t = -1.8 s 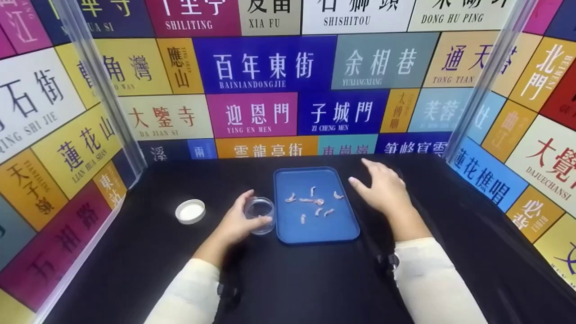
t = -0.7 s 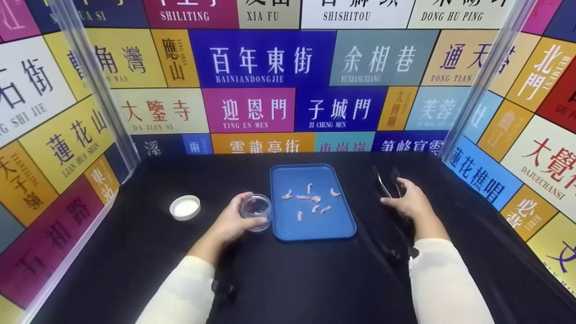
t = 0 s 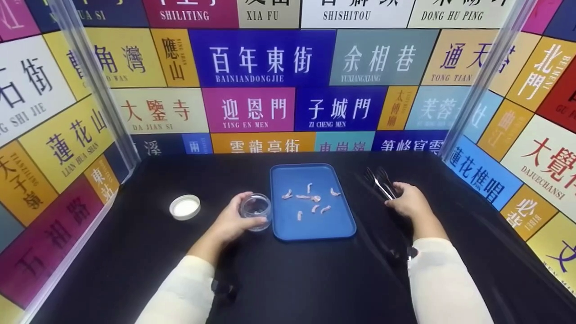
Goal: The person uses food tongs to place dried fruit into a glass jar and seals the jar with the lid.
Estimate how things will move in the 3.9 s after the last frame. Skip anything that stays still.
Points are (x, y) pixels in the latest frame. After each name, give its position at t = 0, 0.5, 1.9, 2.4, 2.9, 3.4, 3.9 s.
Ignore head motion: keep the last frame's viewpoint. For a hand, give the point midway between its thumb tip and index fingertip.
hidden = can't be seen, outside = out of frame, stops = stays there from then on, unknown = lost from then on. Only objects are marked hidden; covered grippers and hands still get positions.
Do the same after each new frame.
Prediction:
black and steel food tongs: (386, 188) (380, 183) (352, 189) (348, 190) (347, 192) (345, 191) (336, 184)
right hand: (396, 188) (393, 185) (366, 189) (363, 191) (362, 194) (361, 191) (350, 185)

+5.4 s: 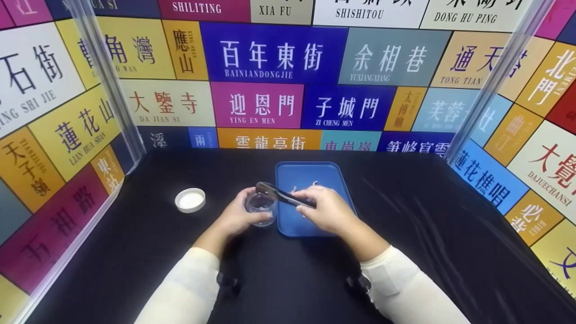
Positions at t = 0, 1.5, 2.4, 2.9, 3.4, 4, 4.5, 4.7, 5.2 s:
black and steel food tongs: (284, 196) (326, 185) (332, 189) (332, 189) (333, 189) (332, 189) (329, 185) (327, 183) (317, 180)
pink dried fruit strip: (314, 184) (314, 184) (314, 184) (314, 184) (311, 182) (311, 181) (309, 177) (305, 174) (294, 169)
right hand: (299, 198) (341, 184) (346, 188) (346, 189) (346, 190) (346, 190) (344, 187) (342, 185) (333, 181)

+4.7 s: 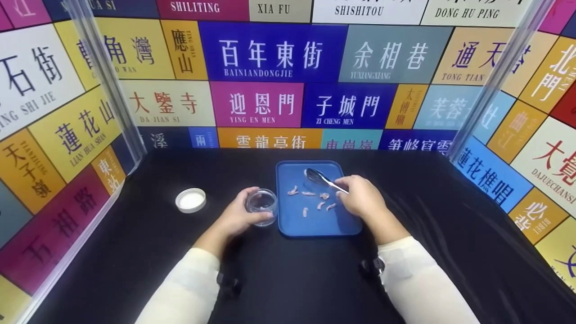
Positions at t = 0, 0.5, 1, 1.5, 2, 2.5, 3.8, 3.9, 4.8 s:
black and steel food tongs: (328, 182) (318, 179) (306, 181) (295, 190) (290, 192) (290, 192) (321, 182) (323, 183) (341, 192)
pink dried fruit strip: (305, 173) (294, 168) (279, 170) (264, 180) (257, 184) hidden hidden hidden hidden
right hand: (343, 184) (334, 180) (322, 183) (312, 190) (307, 193) (307, 193) (336, 183) (339, 184) (356, 192)

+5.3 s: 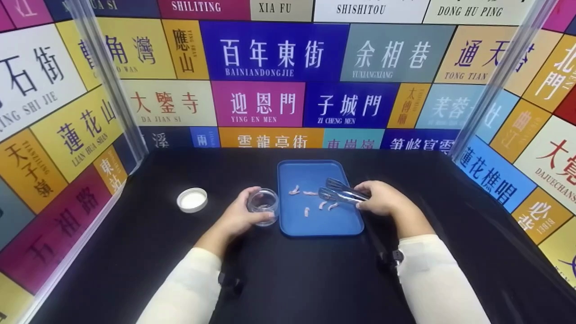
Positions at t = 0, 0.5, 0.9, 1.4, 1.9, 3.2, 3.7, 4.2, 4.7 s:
black and steel food tongs: (345, 193) (345, 194) (343, 191) (339, 181) (323, 179) (289, 192) (287, 194) (288, 192) (294, 187)
right hand: (361, 194) (361, 194) (359, 190) (353, 181) (338, 179) (306, 191) (304, 192) (305, 190) (312, 187)

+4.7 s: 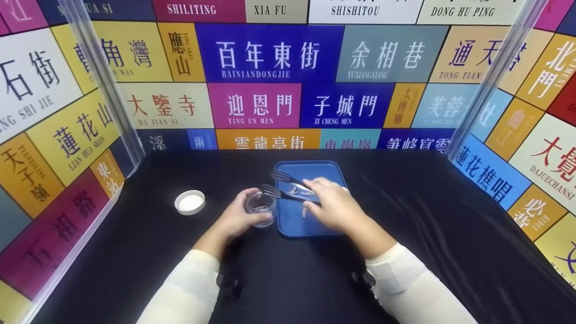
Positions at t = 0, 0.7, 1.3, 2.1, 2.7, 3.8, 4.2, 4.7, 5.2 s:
black and steel food tongs: (292, 188) (318, 184) (325, 192) (328, 192) (327, 187) (304, 187) (292, 191) (286, 196) (286, 196)
pink dried fruit strip: (307, 193) (307, 193) (307, 193) (310, 191) (309, 186) (282, 185) (266, 189) hidden hidden
right hand: (309, 187) (333, 184) (341, 190) (344, 192) (344, 187) (320, 187) (309, 192) (301, 196) (302, 194)

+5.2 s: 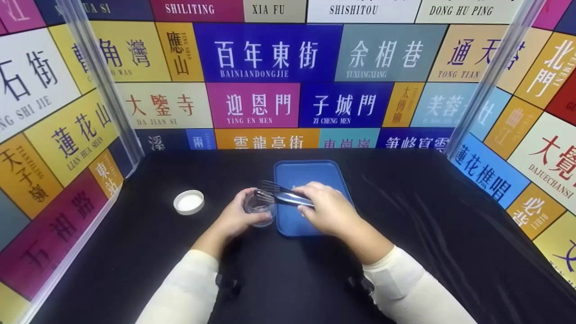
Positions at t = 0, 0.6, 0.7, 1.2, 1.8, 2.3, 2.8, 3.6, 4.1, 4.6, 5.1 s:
black and steel food tongs: (285, 195) (293, 186) (298, 182) (309, 187) (311, 193) (312, 196) (312, 194) (312, 192) (312, 195) (312, 189) (308, 183)
pink dried fruit strip: (291, 192) (291, 192) (291, 192) (291, 192) (291, 192) (288, 190) (289, 189) (289, 188) (289, 190) (290, 183) (284, 174)
right hand: (301, 194) (309, 186) (314, 183) (325, 187) (326, 193) (327, 197) (328, 195) (327, 193) (327, 197) (329, 193) (325, 184)

